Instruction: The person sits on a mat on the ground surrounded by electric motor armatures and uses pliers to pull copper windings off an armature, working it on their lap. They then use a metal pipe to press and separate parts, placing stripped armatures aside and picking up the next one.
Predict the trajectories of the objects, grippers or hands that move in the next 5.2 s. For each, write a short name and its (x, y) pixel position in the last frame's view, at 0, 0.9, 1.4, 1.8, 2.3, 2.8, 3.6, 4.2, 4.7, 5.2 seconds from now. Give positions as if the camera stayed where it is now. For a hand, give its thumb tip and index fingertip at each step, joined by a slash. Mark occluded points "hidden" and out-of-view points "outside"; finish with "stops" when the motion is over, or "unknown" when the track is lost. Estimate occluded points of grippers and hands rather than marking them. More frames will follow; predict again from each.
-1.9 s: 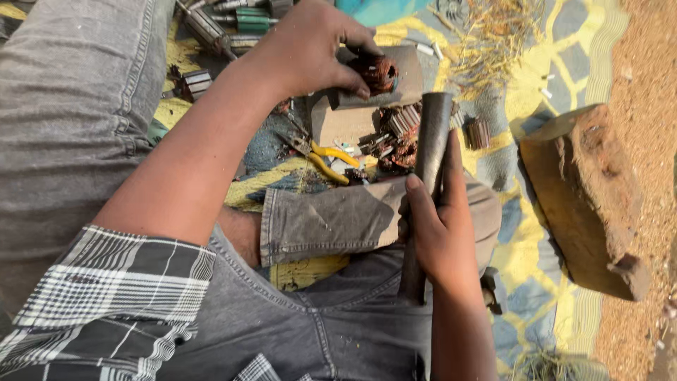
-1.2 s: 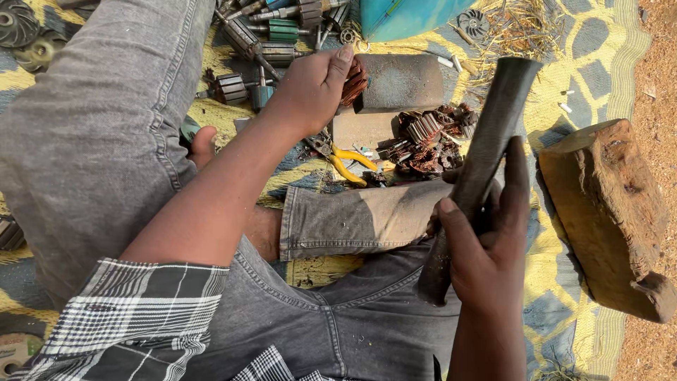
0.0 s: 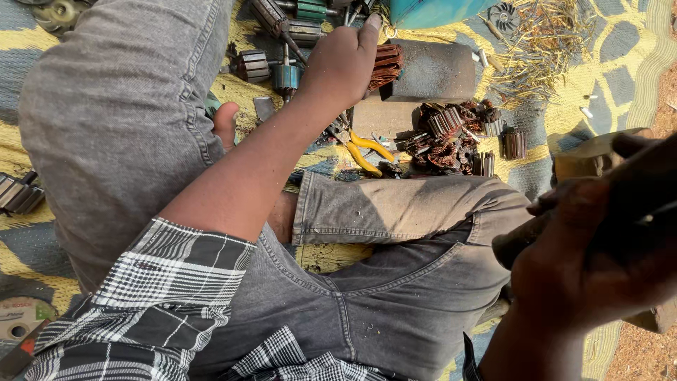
metal pipe: (624, 201) (647, 190) (601, 194) (482, 115) (518, 122) (412, 111) (474, 96) (520, 101) (500, 118) (509, 145)
left hand: (375, 22)/(358, 67) (380, 17)/(367, 55) (373, 13)/(363, 32) (375, 11)/(370, 24) (374, 7)/(362, 26) (369, 1)/(360, 24) (378, 20)/(366, 43) (372, 4)/(362, 20) (376, 1)/(368, 23) outside/(407, 44)
right hand: (533, 170)/(617, 137) (522, 168)/(626, 136) (459, 175)/(545, 133) (441, 180)/(517, 136) (441, 179)/(487, 126) (412, 155)/(467, 101) (460, 124)/(523, 77) (468, 138)/(539, 95) (486, 140)/(543, 97) (466, 130)/(526, 71)

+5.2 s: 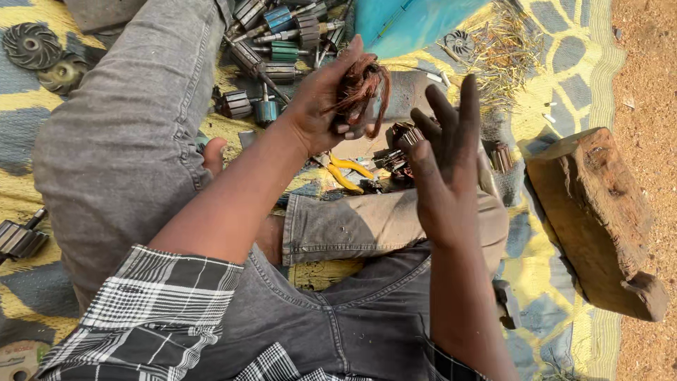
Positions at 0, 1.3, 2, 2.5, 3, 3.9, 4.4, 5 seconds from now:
slotted steel armature core: hidden hidden hidden hidden hidden (394, 164) (394, 164) (408, 164)
left hand: (355, 38)/(371, 77) (324, 44)/(301, 12) (340, 65)/(306, 32) unknown
right hand: (427, 147)/(475, 92) (455, 91)/(459, 70) outside (341, 131)/(366, 74) (337, 142)/(348, 102) (432, 351)/(408, 311) (469, 323)/(460, 268) (403, 173)/(391, 159)

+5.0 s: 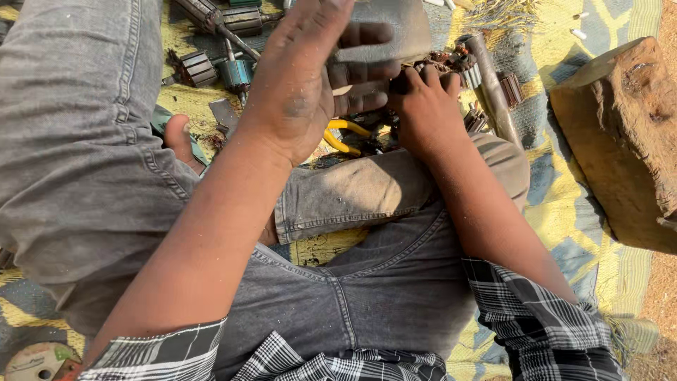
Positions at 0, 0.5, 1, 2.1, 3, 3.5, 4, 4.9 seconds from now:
yellow-handled pliers: (341, 133) (331, 134) (323, 134) (376, 128) (330, 170) (356, 164) (329, 161) (371, 145)
slotted steel armature core: (409, 112) (424, 111) (317, 61) (317, 65) (292, 52) (327, 98) (289, 59) (317, 83)
left hand: outside (368, 81)/(369, 125) (322, 60)/(336, 58) (285, 11)/(324, 46) (289, 84)/(309, 36) (352, 165)/(342, 68) (311, 98)/(294, 33) (282, 42)/(314, 51)
right hand: (406, 121)/(391, 107) (409, 133)/(428, 94) (324, 152)/(334, 124) (386, 176)/(397, 147) (362, 203)/(326, 211) (383, 187)/(353, 209) (347, 197)/(315, 195) (348, 173)/(357, 164)

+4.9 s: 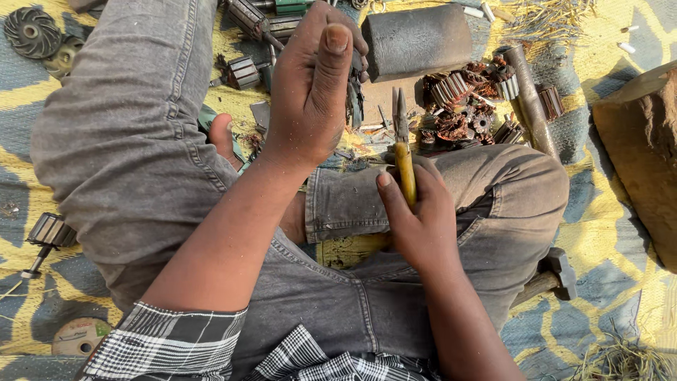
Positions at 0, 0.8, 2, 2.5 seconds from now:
yellow-handled pliers: (403, 153) hidden (394, 168) (394, 168)
slotted steel armature core: (355, 90) (368, 121) (353, 82) (394, 120)
left hand: (328, 49)/(355, 59) (407, 96)/(386, 118) (341, 51)/(372, 46) (432, 147)/(399, 120)
right hand: (378, 180)/(387, 171) (373, 172)/(368, 188) (467, 163)/(472, 146) (497, 113)/(502, 100)

